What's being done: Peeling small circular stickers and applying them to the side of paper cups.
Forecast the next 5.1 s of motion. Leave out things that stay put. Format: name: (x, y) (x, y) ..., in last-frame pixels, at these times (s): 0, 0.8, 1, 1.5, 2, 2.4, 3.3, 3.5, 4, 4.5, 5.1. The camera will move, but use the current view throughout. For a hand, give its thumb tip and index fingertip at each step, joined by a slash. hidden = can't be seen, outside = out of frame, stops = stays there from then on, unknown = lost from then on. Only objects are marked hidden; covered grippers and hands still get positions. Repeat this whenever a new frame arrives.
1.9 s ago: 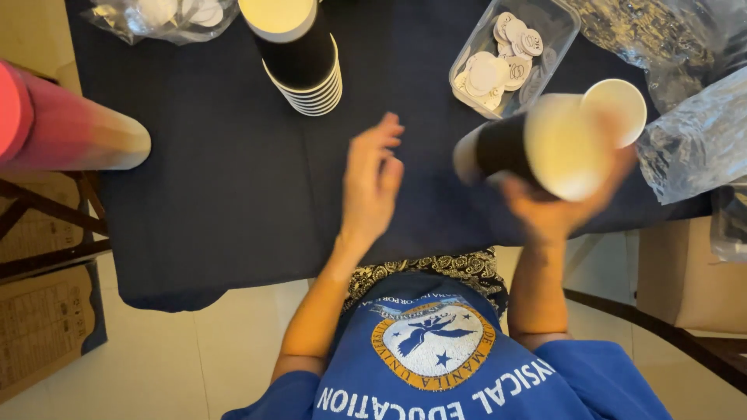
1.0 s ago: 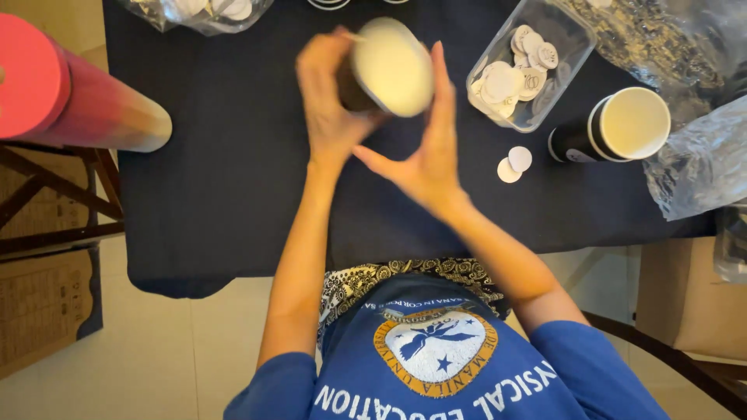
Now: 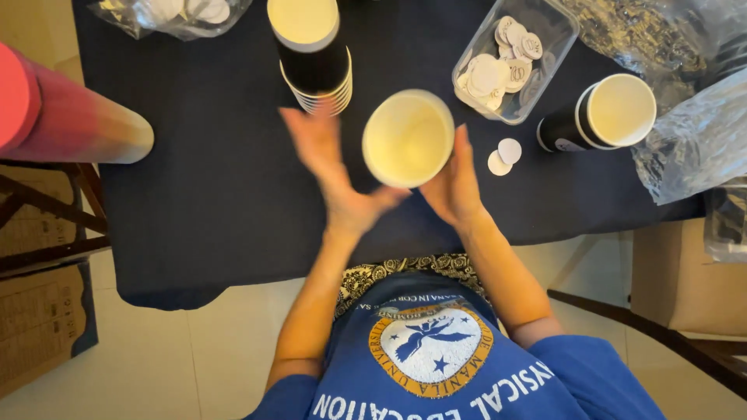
black paper cup: (409, 140) (397, 123) (398, 121) stops
round white logo sticker: hidden hidden hidden (483, 107) (447, 184) (459, 197) (453, 183) stops
left hand: (399, 172)/(287, 115) (416, 157)/(379, 100) (410, 159)/(371, 94) (397, 176)/(392, 175) (433, 183)/(431, 165) (449, 199)/(453, 185) (460, 194)/(460, 194) (457, 192)/(458, 196) (453, 195)/(455, 195) stops
right hand: (460, 129)/(422, 114) (474, 87)/(483, 64) (480, 77)/(490, 76) (478, 98)/(486, 108) (451, 197)/(470, 179) (453, 198)/(469, 195) (449, 206)/(454, 195) stops

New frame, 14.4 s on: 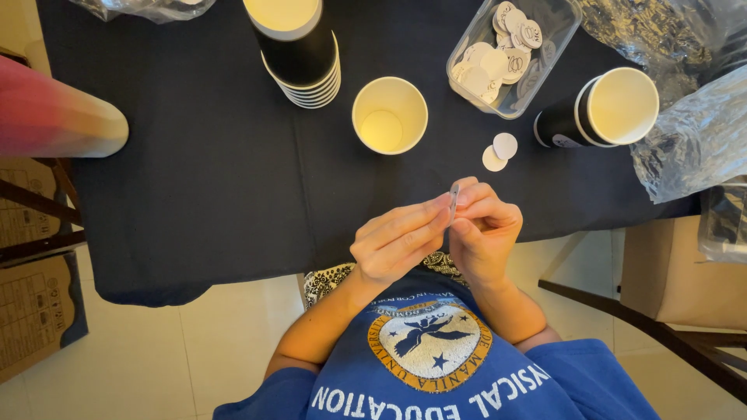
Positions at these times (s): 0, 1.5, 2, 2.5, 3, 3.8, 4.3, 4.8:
round white logo sticker: (453, 201) (440, 188) (456, 195) (450, 188) (449, 190) (460, 191) (450, 191) (418, 180)
left hand: (448, 218)/(453, 218) (441, 203)/(454, 202) (447, 206)/(446, 196) (446, 204)/(446, 191) (444, 204)/(450, 196) (452, 207)/(456, 193) (440, 203)/(448, 195) (405, 180)/(407, 178)
right hand: (450, 222)/(452, 213) (446, 202)/(453, 202) (448, 203)/(457, 200) (441, 203)/(451, 188) (436, 208)/(449, 190) (454, 201)/(457, 196) (449, 201)/(452, 197) (499, 178)/(505, 178)

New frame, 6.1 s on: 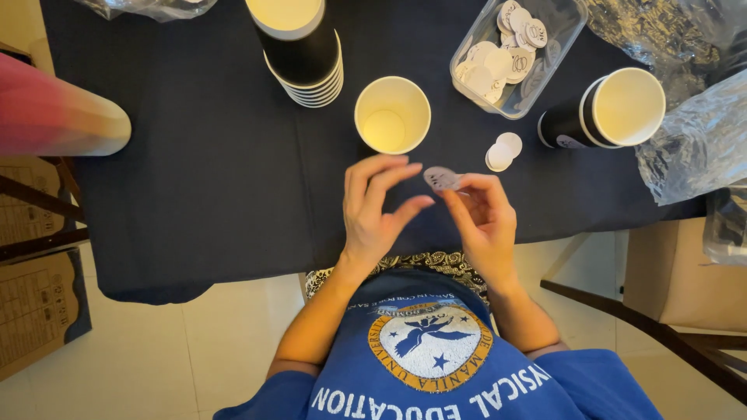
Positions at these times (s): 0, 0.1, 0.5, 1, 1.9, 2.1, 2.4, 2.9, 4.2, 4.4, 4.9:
black paper cup: (392, 115) (392, 115) (392, 115) (392, 115) (410, 166) (419, 176) (418, 177) (419, 177) (428, 182) (430, 181) (442, 199)
round white logo sticker: (441, 180) (432, 188) (441, 189) (462, 176) (425, 223) (428, 215) (426, 195) (425, 195) (429, 213) (431, 214) hidden
left hand: (431, 193)/(414, 168) (427, 185)/(420, 170) (430, 187)/(426, 182) (413, 161)/(338, 107) (396, 144)/(395, 128) (399, 154)/(415, 138) (398, 154)/(415, 137) (398, 154)/(425, 141) (400, 176)/(418, 144) (402, 188)/(418, 144) (424, 215)/(431, 169)
right hand: (446, 194)/(454, 184) (445, 197)/(450, 189) (455, 188)/(458, 185) (482, 180)/(481, 179) (443, 219)/(444, 221) (445, 210)/(448, 212) (446, 193)/(448, 193) (444, 192)/(445, 191) (420, 215)/(461, 126) (421, 225)/(447, 139) (434, 208)/(459, 172)

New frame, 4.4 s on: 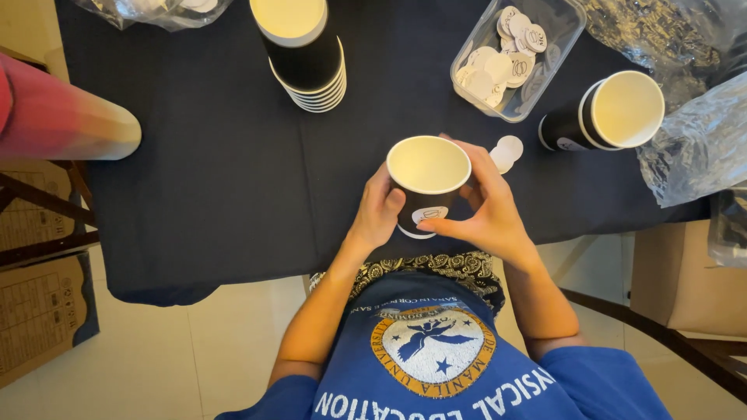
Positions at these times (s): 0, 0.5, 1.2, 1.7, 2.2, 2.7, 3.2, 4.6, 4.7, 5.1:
black paper cup: (427, 183) (438, 201) (433, 206) (430, 199) (598, 163) (640, 97) stops
black paper cup: (299, 40) (299, 40) (299, 40) (299, 40) (299, 40) (298, 36) (388, 133) (389, 94) (389, 95) (400, 89)
stack of black paper cups: (308, 75) (308, 75) (308, 75) (308, 75) (308, 75) (304, 67) (333, 88) (302, 62) stops
left hand: (401, 191)/(418, 148) (423, 218)/(429, 172) (418, 215)/(421, 190) (428, 234)/(414, 165) (386, 179)/(371, 127) (350, 74)/(253, 29) (382, 124)/(348, 80) (403, 134)/(354, 81) (400, 133)/(354, 84) (403, 130)/(361, 79)
right hand: (421, 227)/(445, 143) (433, 210)/(457, 174) (438, 218)/(452, 183) (439, 221)/(448, 171) (544, 174)/(621, 150) (603, 108)/outside (362, 145)/(415, 95) (470, 89)/(482, 61) (468, 87)/(482, 66) (492, 78)/(492, 76)

